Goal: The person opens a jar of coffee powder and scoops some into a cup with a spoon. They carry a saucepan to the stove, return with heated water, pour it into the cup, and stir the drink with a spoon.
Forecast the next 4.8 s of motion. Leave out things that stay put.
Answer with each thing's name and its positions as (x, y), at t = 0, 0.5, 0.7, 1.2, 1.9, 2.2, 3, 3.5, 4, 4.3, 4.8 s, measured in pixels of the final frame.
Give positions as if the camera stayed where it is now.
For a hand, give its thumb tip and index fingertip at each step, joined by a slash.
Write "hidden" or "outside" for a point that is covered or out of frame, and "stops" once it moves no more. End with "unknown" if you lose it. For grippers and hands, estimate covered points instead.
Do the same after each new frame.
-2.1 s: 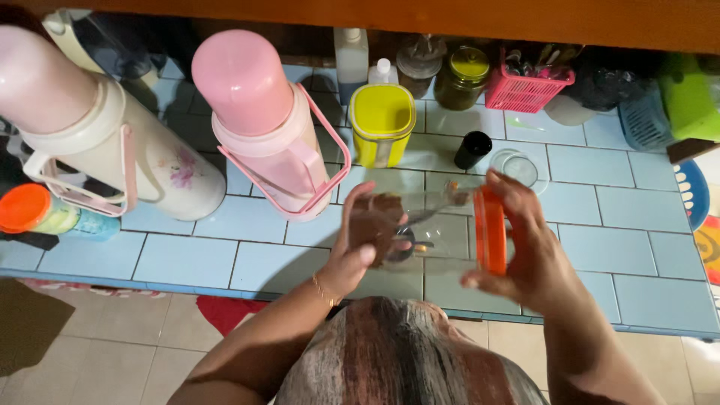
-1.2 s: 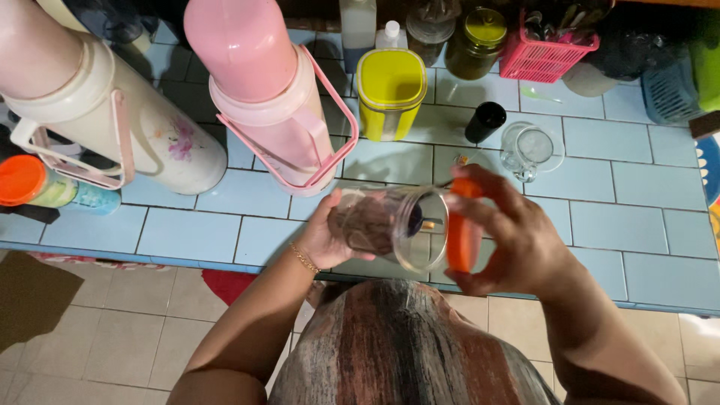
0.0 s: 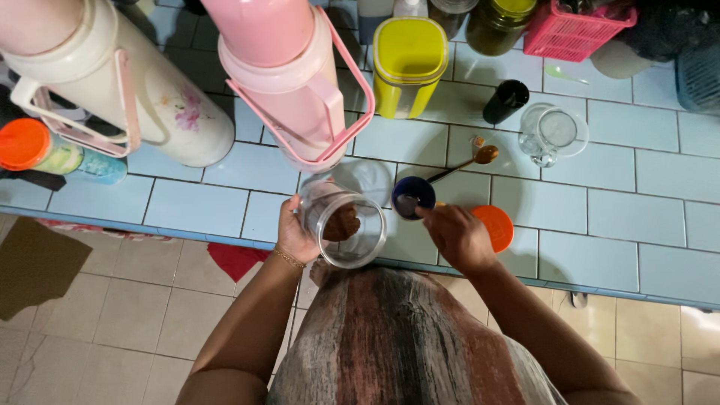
clear plastic coffee jar: (340, 222) (349, 216) (352, 214) (356, 215) (385, 212) (389, 215) (387, 211) (384, 207) (383, 203) (384, 206) (356, 202)
small steel spoon: (417, 208) (436, 203) (430, 216) (455, 197) (406, 207) (396, 214) (400, 216) (401, 219) (402, 220) (406, 213) (421, 203)
left hand: (293, 193)/(335, 182) (299, 192)/(336, 179) (301, 188)/(339, 178) (306, 187)/(340, 176) (341, 193)/(355, 171) (344, 194)/(357, 171) (343, 190)/(356, 169) (338, 189)/(355, 173) (332, 186)/(359, 189) (332, 186)/(361, 191) (308, 188)/(337, 183)
right hand: (426, 222)/(422, 210) (459, 210)/(451, 202) (449, 227)/(443, 217) (499, 197)/(481, 199) (434, 212)/(422, 206) (420, 215)/(406, 214) (423, 218)/(410, 217) (434, 217)/(420, 215) (432, 217)/(419, 214) (444, 208)/(427, 205) (469, 199)/(452, 195)

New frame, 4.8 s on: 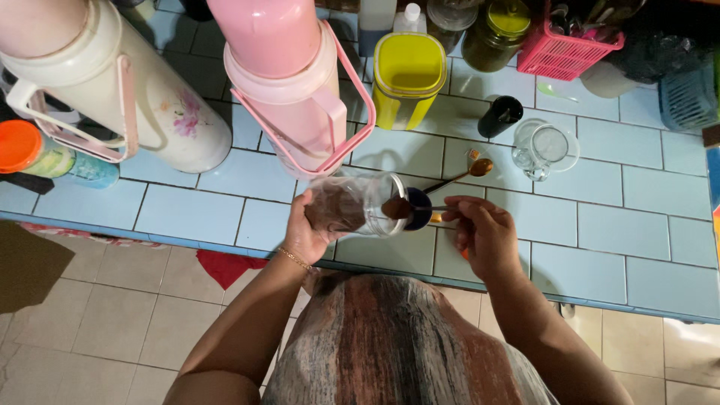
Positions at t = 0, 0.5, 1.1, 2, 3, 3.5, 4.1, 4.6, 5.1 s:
clear plastic coffee jar: (356, 205) (334, 197) (357, 207) (376, 214) (378, 212) (374, 211) (351, 201) (339, 196) (341, 198)
small steel spoon: (421, 208) (425, 217) (418, 220) (396, 230) (394, 231) (405, 220) (432, 205) (433, 214) (436, 214)
left hand: (309, 190)/(337, 186) (287, 189)/(317, 183) (307, 188)/(337, 184) (327, 192)/(343, 177) (328, 191)/(352, 189) (325, 190)/(351, 187) (304, 192)/(332, 187) (290, 190)/(321, 185) (290, 192)/(321, 184)
right hand: (468, 206)/(451, 201) (438, 229)/(430, 219) (459, 235)/(445, 228) (413, 231)/(404, 227) (422, 231)/(410, 227) (446, 220)/(429, 214) (478, 208)/(462, 203) (447, 223)/(450, 229) (462, 219)/(453, 214)

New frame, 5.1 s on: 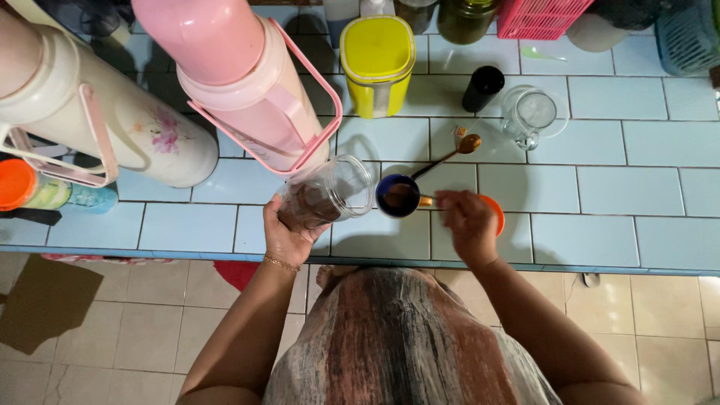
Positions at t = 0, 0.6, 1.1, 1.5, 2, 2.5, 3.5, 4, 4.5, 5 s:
clear plastic coffee jar: (327, 195) (368, 211) (369, 214) (370, 213) (369, 213) (370, 214) (363, 205) (365, 209) (358, 204) (322, 199)
small steel spoon: (422, 198) (390, 202) (386, 213) (387, 215) (388, 216) (387, 215) (387, 222) (386, 223) (394, 211) (423, 185)
left hand: (275, 195)/(307, 183) (318, 193)/(333, 171) (324, 199)/(330, 171) (321, 199)/(328, 172) (318, 196)/(330, 171) (323, 200)/(330, 174) (310, 191)/(333, 181) (315, 196)/(329, 185) (303, 195)/(324, 185) (271, 198)/(301, 187)
right hand: (448, 201)/(439, 196) (424, 207)/(418, 201) (421, 210)/(407, 206) (428, 209)/(413, 208) (413, 220)/(405, 212) (418, 217)/(403, 212) (421, 217)/(407, 216) (421, 218)/(407, 215) (442, 205)/(427, 204) (466, 187)/(452, 183)

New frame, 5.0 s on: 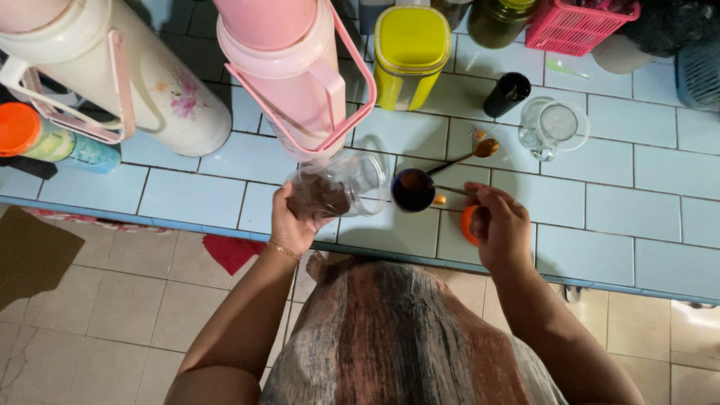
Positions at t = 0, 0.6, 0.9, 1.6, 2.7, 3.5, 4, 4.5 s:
clear plastic coffee jar: (336, 189) (334, 186) (339, 187) (345, 193) (373, 211) (367, 211) (376, 216) (390, 209)
orange jar lid: (479, 225) (479, 225) (479, 225) (479, 225) (452, 228) (416, 226) (425, 228) (446, 226)
small steel spoon: (441, 187) (421, 195) (418, 196) (426, 189) hidden hidden hidden hidden
left hand: (286, 182)/(316, 174) (280, 180)/(315, 173) (286, 181)/(320, 174) (292, 182)/(327, 177) (321, 190)/(353, 183) (317, 188)/(343, 183) (325, 188)/(351, 179) (340, 181)/(364, 177)
right hand: (485, 193)/(470, 188) (438, 210)/(433, 200) (431, 208)/(425, 200) (441, 186)/(435, 179) (437, 259)/(455, 188) (405, 263)/(415, 182) (415, 270)/(427, 191) (429, 260)/(441, 193)

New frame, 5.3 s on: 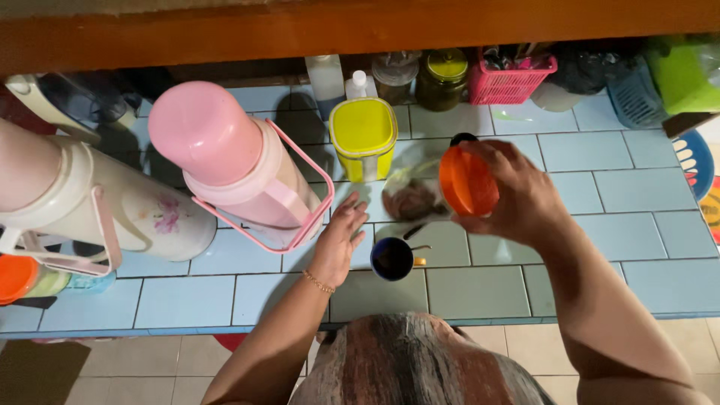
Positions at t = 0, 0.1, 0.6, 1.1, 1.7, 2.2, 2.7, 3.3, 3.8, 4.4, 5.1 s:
clear plastic coffee jar: (430, 191) (434, 163) (408, 112) (400, 100) (406, 109) hidden hidden hidden hidden hidden hidden
orange jar lid: (468, 180) (462, 150) (413, 94) (400, 77) (409, 80) hidden hidden hidden hidden hidden hidden
left hand: (348, 211)/(355, 197) (356, 199)/(355, 181) (366, 157)/(337, 149) (360, 149)/(334, 147) (350, 249)/(368, 238) (290, 317)/(301, 296) outside outside unknown
right hand: (460, 221)/(470, 144) (456, 193)/(469, 122) (417, 126)/(425, 69) (395, 103)/(410, 57) (452, 238)/(431, 253) unknown

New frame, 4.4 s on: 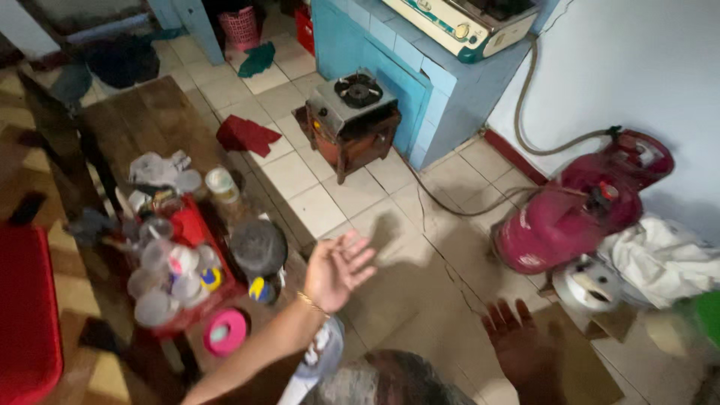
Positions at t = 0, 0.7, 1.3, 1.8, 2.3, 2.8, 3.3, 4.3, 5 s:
left hand: (336, 248)/(356, 242) (251, 174)/(264, 166) (188, 91)/(205, 83) (144, 114)/(164, 109) (172, 104)/(191, 103) (305, 77)/(323, 83) (356, 91)/(366, 95) (387, 126)/(393, 134) (379, 126)/(382, 140)
right hand: (558, 321)/(517, 307) (416, 113)/(395, 119) (363, 79)/(336, 83) (306, 52)/(282, 58) (354, 69)/(332, 72) (450, 105)/(426, 101) (477, 80)/(454, 79) (392, 85)/(383, 95) (382, 81)/(378, 93)

